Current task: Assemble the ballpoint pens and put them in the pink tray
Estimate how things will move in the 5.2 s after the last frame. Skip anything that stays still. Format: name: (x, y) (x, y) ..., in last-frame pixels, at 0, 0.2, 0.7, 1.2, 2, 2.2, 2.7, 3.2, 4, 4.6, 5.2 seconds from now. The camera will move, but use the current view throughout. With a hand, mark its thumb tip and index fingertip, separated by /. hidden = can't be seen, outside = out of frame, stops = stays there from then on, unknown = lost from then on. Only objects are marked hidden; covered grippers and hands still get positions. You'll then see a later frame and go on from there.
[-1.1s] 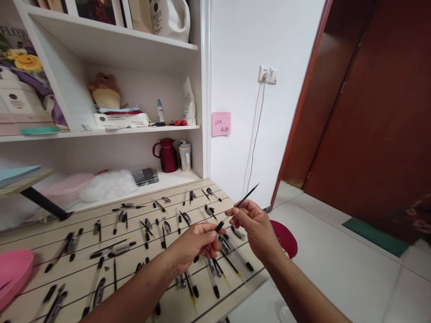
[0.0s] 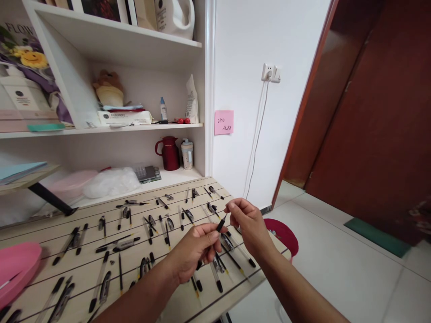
clear pen barrel with black grip: (211, 244) (210, 245) (211, 249) (200, 244) (205, 252) (206, 254) (210, 256) stops
small pen tip cone: hidden hidden hidden hidden hidden hidden (228, 214) (221, 223) (222, 227) stops
left hand: (219, 232)/(227, 230) (219, 232)/(227, 230) (219, 233)/(227, 233) (204, 227)/(209, 221) (210, 233)/(215, 228) (212, 234)/(217, 230) (219, 241)/(223, 235) (219, 243)/(223, 238) (221, 244)/(224, 236) (221, 244)/(227, 238) (220, 246)/(227, 241)
right hand: (230, 205)/(227, 209) (229, 207)/(227, 213) (227, 212)/(226, 216) (249, 227)/(249, 232) (251, 233)/(247, 233) (252, 231)/(249, 232) (231, 214)/(230, 211) (223, 223)/(222, 216) (224, 228)/(225, 214) (225, 228)/(225, 230) (225, 231)/(220, 227)

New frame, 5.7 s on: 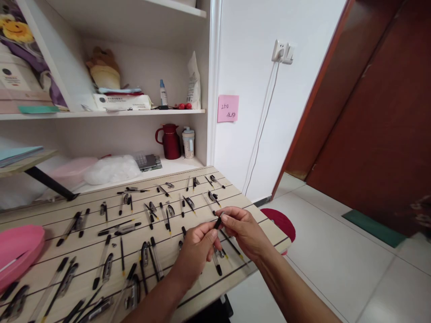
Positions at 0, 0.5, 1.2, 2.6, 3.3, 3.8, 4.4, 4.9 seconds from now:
clear pen barrel with black grip: (209, 240) (206, 241) (203, 235) (200, 233) (204, 237) stops
small pen tip cone: (222, 216) (217, 218) (215, 216) (213, 213) hidden hidden hidden hidden
clear pen cap with black clip: hidden hidden hidden (241, 215) (222, 208) (215, 218) (215, 217) (216, 213)
left hand: (219, 231)/(224, 225) (216, 230)/(221, 230) (214, 226)/(217, 231) (209, 226)/(214, 227) (212, 229)/(218, 232) (214, 232)/(218, 235) (213, 230)/(215, 231) (211, 229)/(217, 230)
right hand: (222, 217)/(219, 215) (218, 217)/(220, 219) (215, 213)/(215, 217) (243, 218)/(242, 212) (223, 208)/(222, 203) (215, 218)/(214, 216) (214, 217)/(214, 216) (215, 211)/(217, 213)

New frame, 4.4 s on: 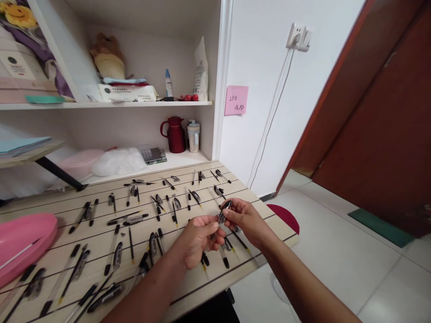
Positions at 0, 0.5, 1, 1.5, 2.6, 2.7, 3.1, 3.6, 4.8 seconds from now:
clear pen barrel with black grip: (213, 231) (214, 232) (218, 231) (216, 234) outside outside (41, 227) stops
clear pen cap with black clip: (224, 211) (225, 207) (230, 209) (230, 213) (11, 251) (11, 243) (32, 234) (32, 234) hidden
clear pen barrel with black grip: (247, 230) (247, 230) (247, 230) (247, 230) (247, 230) (247, 230) (247, 230) (247, 230) (215, 227)
black ink refill: (241, 241) (241, 241) (241, 241) (241, 241) (241, 241) (241, 241) (241, 241) (241, 241) (236, 229)
left hand: (221, 224)/(223, 225) (220, 222)/(225, 223) (221, 224)/(227, 227) (223, 230)/(226, 231) outside (6, 252)/(3, 238) (123, 278)/(130, 255) (178, 266)/(186, 247) (220, 220)/(224, 226)
right hand: (222, 211)/(222, 209) (224, 204)/(225, 207) (233, 205)/(226, 202) (231, 210)/(226, 208) unknown

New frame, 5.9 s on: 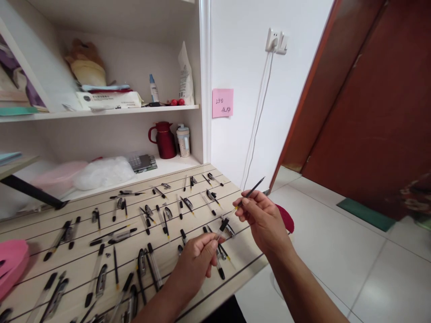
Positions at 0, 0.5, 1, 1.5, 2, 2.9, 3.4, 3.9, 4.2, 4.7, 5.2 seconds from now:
clear pen barrel with black grip: (214, 240) (203, 214) (197, 203) (198, 206) (198, 207) (203, 210) stops
black ink refill: (249, 194) (235, 176) (206, 188) hidden hidden hidden hidden hidden hidden hidden hidden
small pen tip cone: (222, 217) (222, 217) (222, 217) (222, 217) (221, 208) (220, 191) (219, 187) (217, 192) stops
left hand: (218, 240)/(224, 240) (209, 214)/(212, 213) (202, 200)/(204, 199) (204, 203)/(205, 201) (205, 205)/(205, 202) (209, 210)/(211, 207) (209, 210)/(211, 209) (207, 210)/(210, 208) stops
right hand: (243, 198)/(244, 196) (230, 183)/(229, 181) (219, 168)/(213, 171) (215, 176)/(213, 182) (224, 215)/(223, 215) (223, 187)/(220, 188) (222, 183)/(219, 184) (218, 189)/(215, 190) (218, 191)/(215, 189) stops

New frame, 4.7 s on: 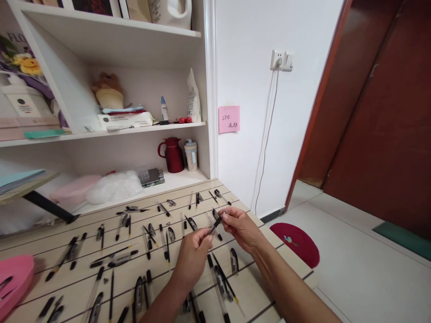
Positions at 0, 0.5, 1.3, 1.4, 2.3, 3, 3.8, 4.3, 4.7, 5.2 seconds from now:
clear pen barrel with black grip: (209, 231) (207, 231) (204, 232) (204, 232) (195, 236) (189, 238) (182, 241) outside outside outside
small pen tip cone: (222, 216) (221, 215) (219, 217) (219, 218) (212, 217) hidden hidden hidden hidden hidden
clear pen cap with black clip: (234, 261) (234, 261) (234, 261) (234, 261) (229, 234) (206, 216) (200, 224) (14, 260) outside (3, 291)
left hand: (212, 238)/(216, 233) (210, 237)/(213, 231) (205, 236)/(209, 229) (205, 237)/(209, 231) (200, 240)/(202, 233) (194, 241)/(197, 232) (187, 242)/(195, 240) outside/(1, 283) outside (122, 274)/(132, 262)
right hand: (223, 217)/(221, 215) (221, 217)/(220, 216) (219, 221)/(219, 219) (220, 221)/(221, 221) (230, 234)/(228, 233) (210, 213)/(210, 207) (207, 221)/(203, 213) (214, 221)/(208, 219) (215, 223)/(213, 223) (233, 281)/(238, 292)

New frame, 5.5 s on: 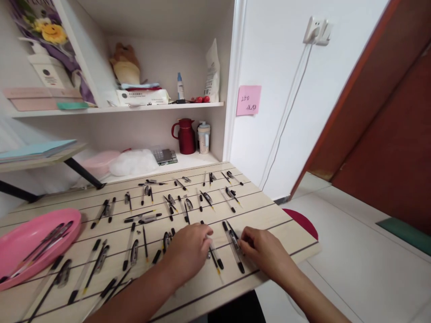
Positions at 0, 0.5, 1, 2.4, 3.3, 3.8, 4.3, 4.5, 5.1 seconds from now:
clear pen barrel with black grip: (233, 248) (234, 248) (229, 244) (224, 223) (213, 204) (213, 204) (215, 198) (216, 200) (212, 201)
black ink refill: (235, 234) (235, 234) (238, 236) (240, 224) (249, 167) (241, 172) (232, 179) (223, 190) hidden
left hand: (209, 239)/(214, 238) (242, 255)/(236, 240) (237, 252)/(233, 230) (229, 226)/(229, 221) (216, 207)/(217, 205) (215, 207)/(216, 206) (217, 202)/(219, 201) (218, 205)/(220, 203) (217, 204)/(216, 199)
right hand: (244, 242)/(247, 247) (256, 248)/(253, 248) (250, 252)/(244, 249) (249, 229)/(249, 231) (249, 167)/(247, 167) (240, 171)/(239, 172) (232, 181)/(230, 180) (237, 178)/(231, 177) (243, 222)/(243, 224)

